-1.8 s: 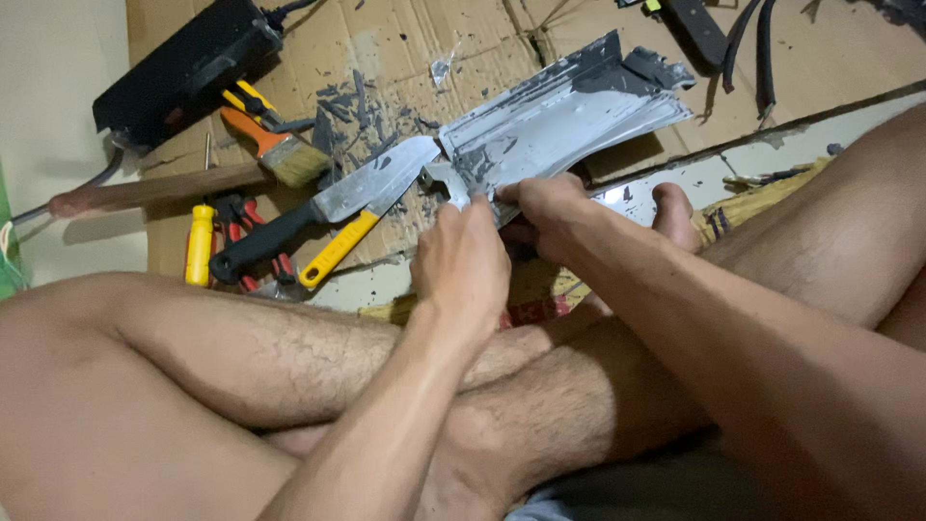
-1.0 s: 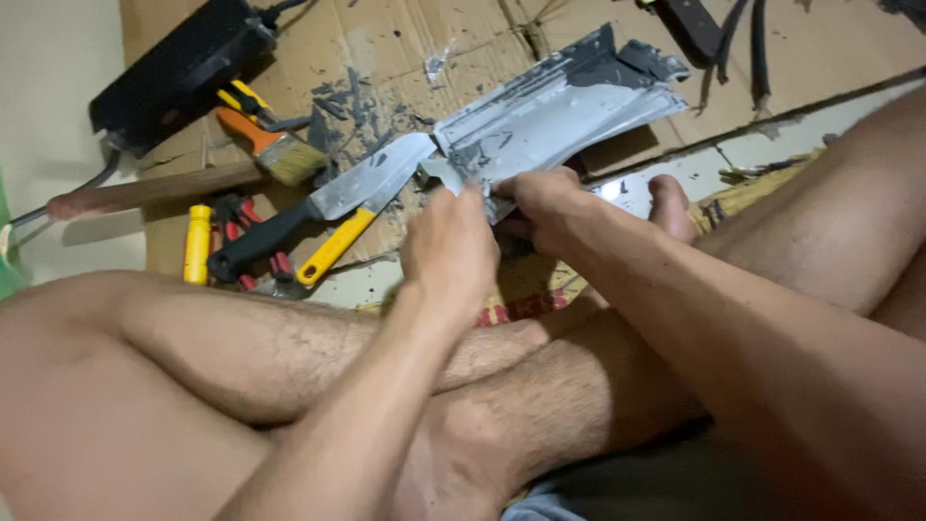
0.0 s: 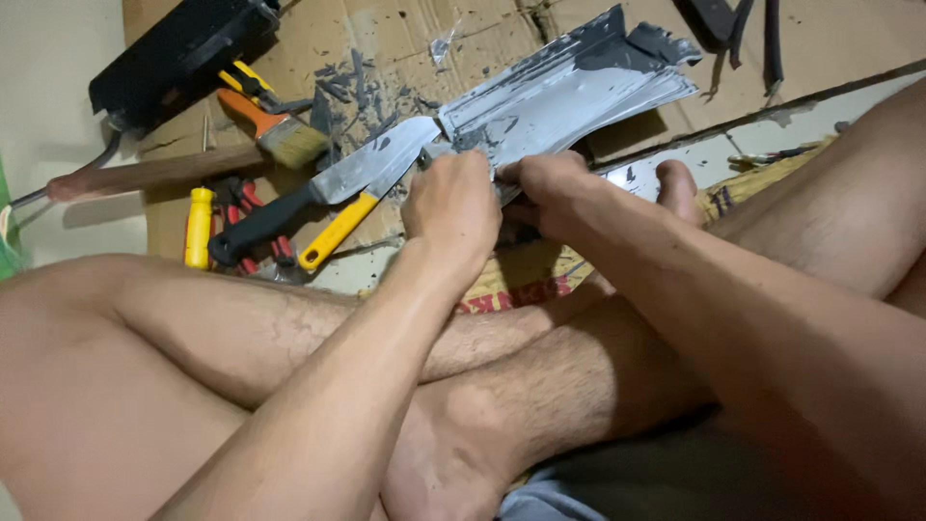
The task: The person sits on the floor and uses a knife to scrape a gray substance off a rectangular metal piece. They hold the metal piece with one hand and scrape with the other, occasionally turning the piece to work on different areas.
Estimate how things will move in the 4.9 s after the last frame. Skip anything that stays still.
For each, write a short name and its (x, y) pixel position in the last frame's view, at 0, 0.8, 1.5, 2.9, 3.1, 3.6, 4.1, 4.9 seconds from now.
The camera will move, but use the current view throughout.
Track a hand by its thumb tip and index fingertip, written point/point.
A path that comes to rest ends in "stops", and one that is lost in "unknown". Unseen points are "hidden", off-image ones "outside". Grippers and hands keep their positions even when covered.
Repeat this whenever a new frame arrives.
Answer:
left hand: (474, 193)/(479, 184) (476, 208)/(476, 189) (480, 221)/(474, 196) (476, 220)/(479, 198) (475, 214)/(471, 189) (472, 220)/(473, 189) (484, 226)/(483, 194) (497, 215)/(504, 216)

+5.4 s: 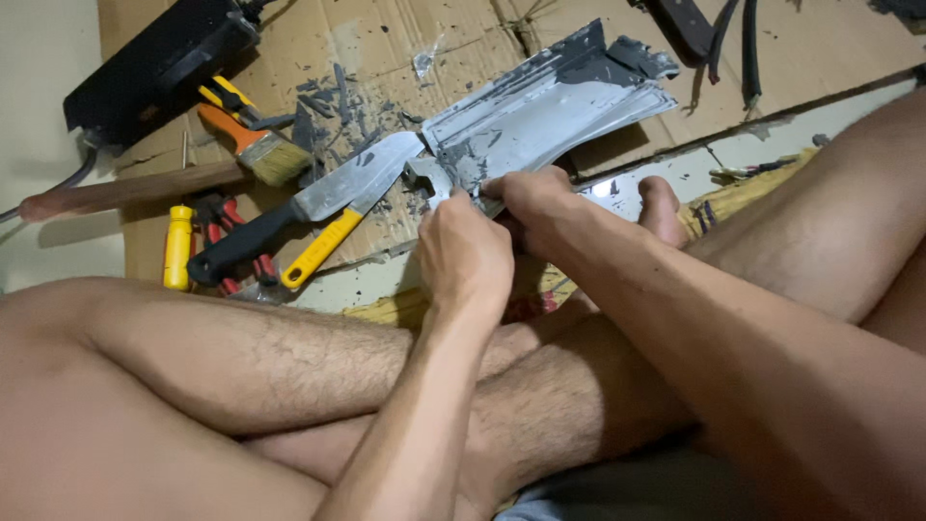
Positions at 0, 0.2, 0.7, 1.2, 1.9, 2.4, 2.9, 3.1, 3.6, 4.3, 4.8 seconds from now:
left hand: (473, 221)/(468, 210) (471, 224)/(466, 211) (467, 225)/(463, 212) (471, 225)/(459, 208) (467, 234)/(468, 221) (473, 236)/(466, 218) (465, 222)/(462, 212) (463, 218)/(464, 214) (467, 219)/(463, 213) (441, 168)/(446, 167) (401, 229)/(407, 217)
right hand: (483, 189)/(507, 194) (488, 190)/(513, 196) (488, 187)/(505, 194) (482, 185)/(504, 190) (481, 185)/(505, 188) (477, 187)/(504, 185) (480, 183)/(506, 187) (474, 182)/(502, 188) (476, 184)/(499, 191) (481, 193)/(498, 196) (489, 152)/(533, 154)

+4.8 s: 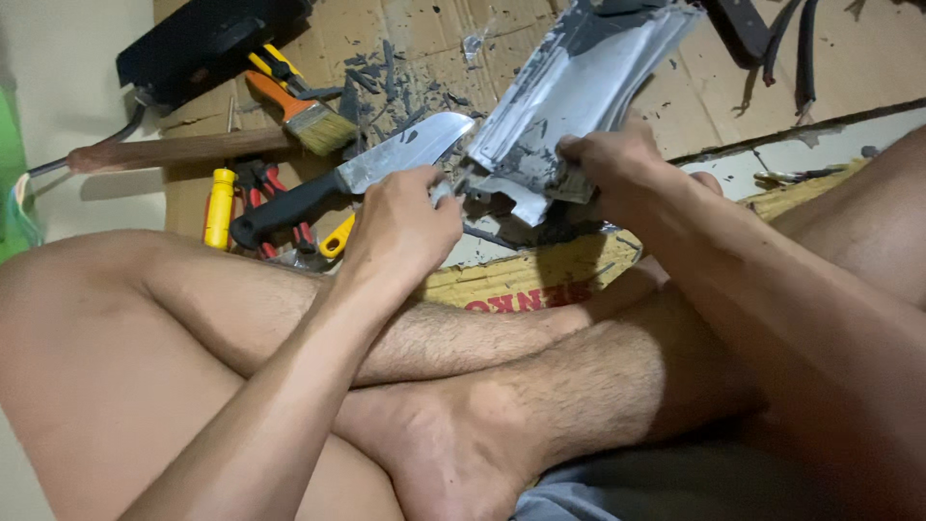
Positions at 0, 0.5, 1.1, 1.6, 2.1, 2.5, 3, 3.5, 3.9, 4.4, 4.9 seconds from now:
rectangular metal casing with gray residue: (572, 98) (517, 116) stops
small scraping blade: (443, 187) (466, 213) (459, 206) (459, 211) (460, 215) (468, 217) (460, 201) (459, 201) (470, 213) (472, 211) (479, 211)
left hand: (445, 203)/(448, 194) (454, 232)/(464, 221) (477, 254)/(479, 245) (476, 258)/(482, 252) (474, 266)/(481, 255) (479, 274)/(483, 251) (478, 240)/(483, 229) (479, 249)/(481, 237) (482, 264)/(487, 239) (483, 259)/(488, 234) (485, 238)/(499, 234)
right hand: (534, 134)/(576, 141) (502, 175)/(547, 160) (517, 159)/(572, 123) (514, 161)/(549, 142) (513, 160)/(574, 127) (507, 162)/(554, 136) (509, 160)/(554, 141) (506, 163)/(548, 146) (510, 163)/(554, 151) (501, 164)/(550, 137) (510, 161)/(569, 130)

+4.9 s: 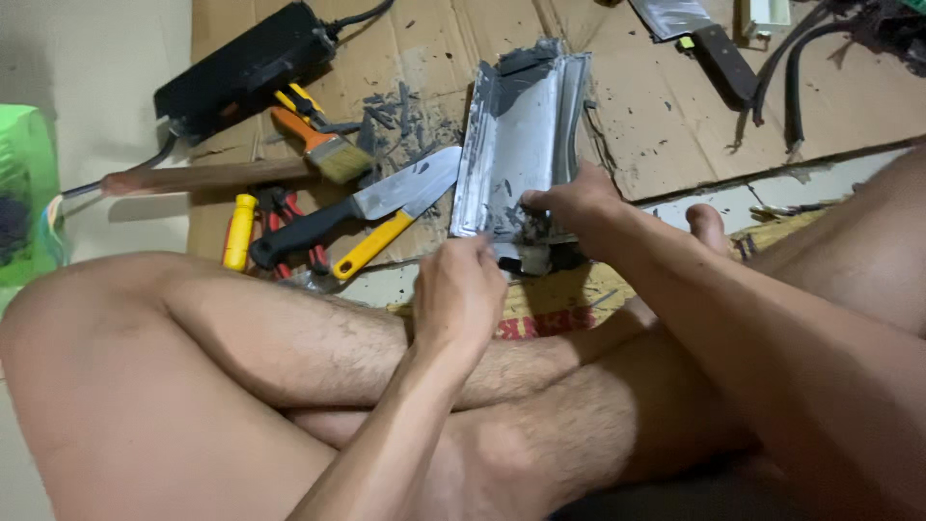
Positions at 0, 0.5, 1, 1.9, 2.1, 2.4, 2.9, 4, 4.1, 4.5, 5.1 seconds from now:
small scraping blade: (485, 240) hidden hidden hidden (474, 250) (474, 253) (473, 253) (465, 246) (464, 246) hidden hidden
left hand: (491, 266)/(503, 263) (483, 259)/(495, 251) (475, 255)/(485, 253) (479, 278)/(485, 277) (480, 271)/(496, 272) (472, 269)/(487, 262) (474, 275)/(487, 266) (475, 287)/(487, 270) (474, 292)/(484, 275) (476, 284)/(479, 276) (478, 267)/(471, 247)
right hand: (515, 195)/(571, 167) (514, 196)/(554, 179) (515, 194)/(564, 174) (514, 193)/(554, 171) (514, 190)/(574, 167) (517, 193)/(561, 175) (524, 194)/(560, 181) (520, 197)/(554, 181) (521, 196)/(553, 181) (519, 194)/(556, 181) (517, 201)/(543, 184)

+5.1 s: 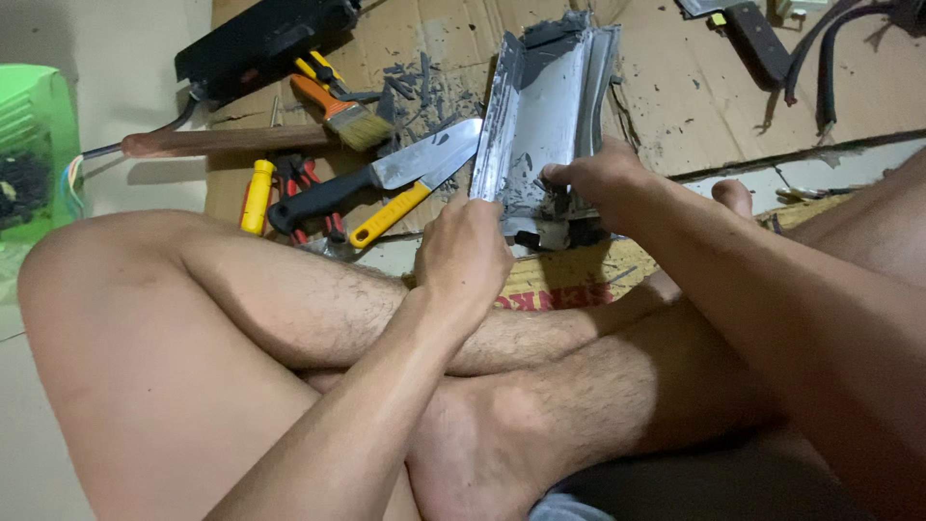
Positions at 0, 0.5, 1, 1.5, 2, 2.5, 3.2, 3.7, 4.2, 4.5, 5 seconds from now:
left hand: (494, 238)/(487, 219) (494, 230)/(500, 218) (479, 249)/(483, 224) (478, 257)/(482, 233) (484, 256)/(485, 239) (481, 253)/(476, 239) (486, 275)/(493, 265) (481, 258)/(490, 255) (497, 260)/(492, 257) (507, 262)/(502, 251) (486, 244)/(492, 245)
right hand: (535, 175)/(561, 159) (534, 169)/(571, 160) (539, 170)/(577, 155) (538, 155)/(594, 138) (541, 164)/(583, 153) (536, 162)/(582, 148) (538, 165)/(575, 153) (542, 168)/(583, 157) (539, 175)/(576, 161) (535, 167)/(576, 158) (540, 164)/(586, 154)

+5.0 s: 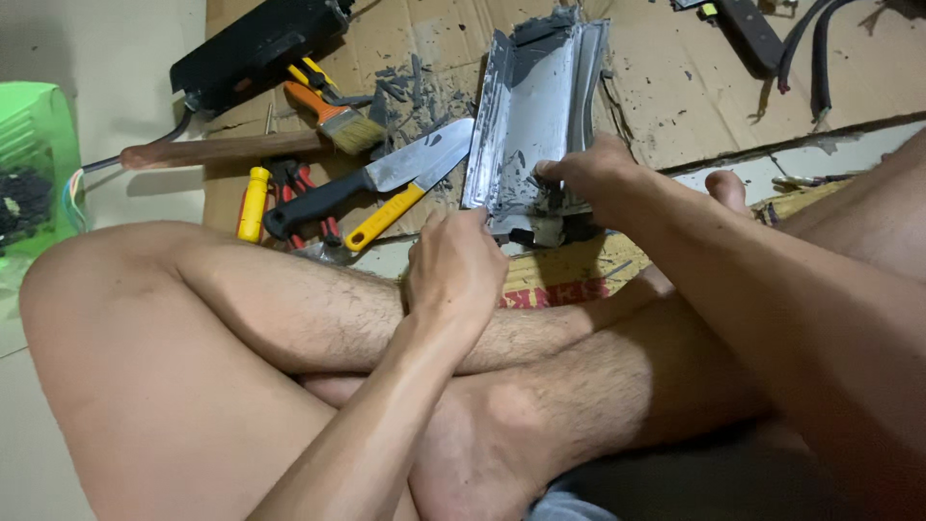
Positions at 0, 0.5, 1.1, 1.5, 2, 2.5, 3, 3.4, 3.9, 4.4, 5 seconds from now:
left hand: (481, 247)/(489, 246) (506, 250)/(516, 255) (508, 249)/(524, 247) (505, 247)/(517, 248) (532, 261)/(542, 263) (519, 253)/(531, 253) (526, 254)/(534, 247) (555, 253)/(557, 242) (522, 251)/(532, 251) (531, 252)/(542, 252) (527, 251)/(533, 246)

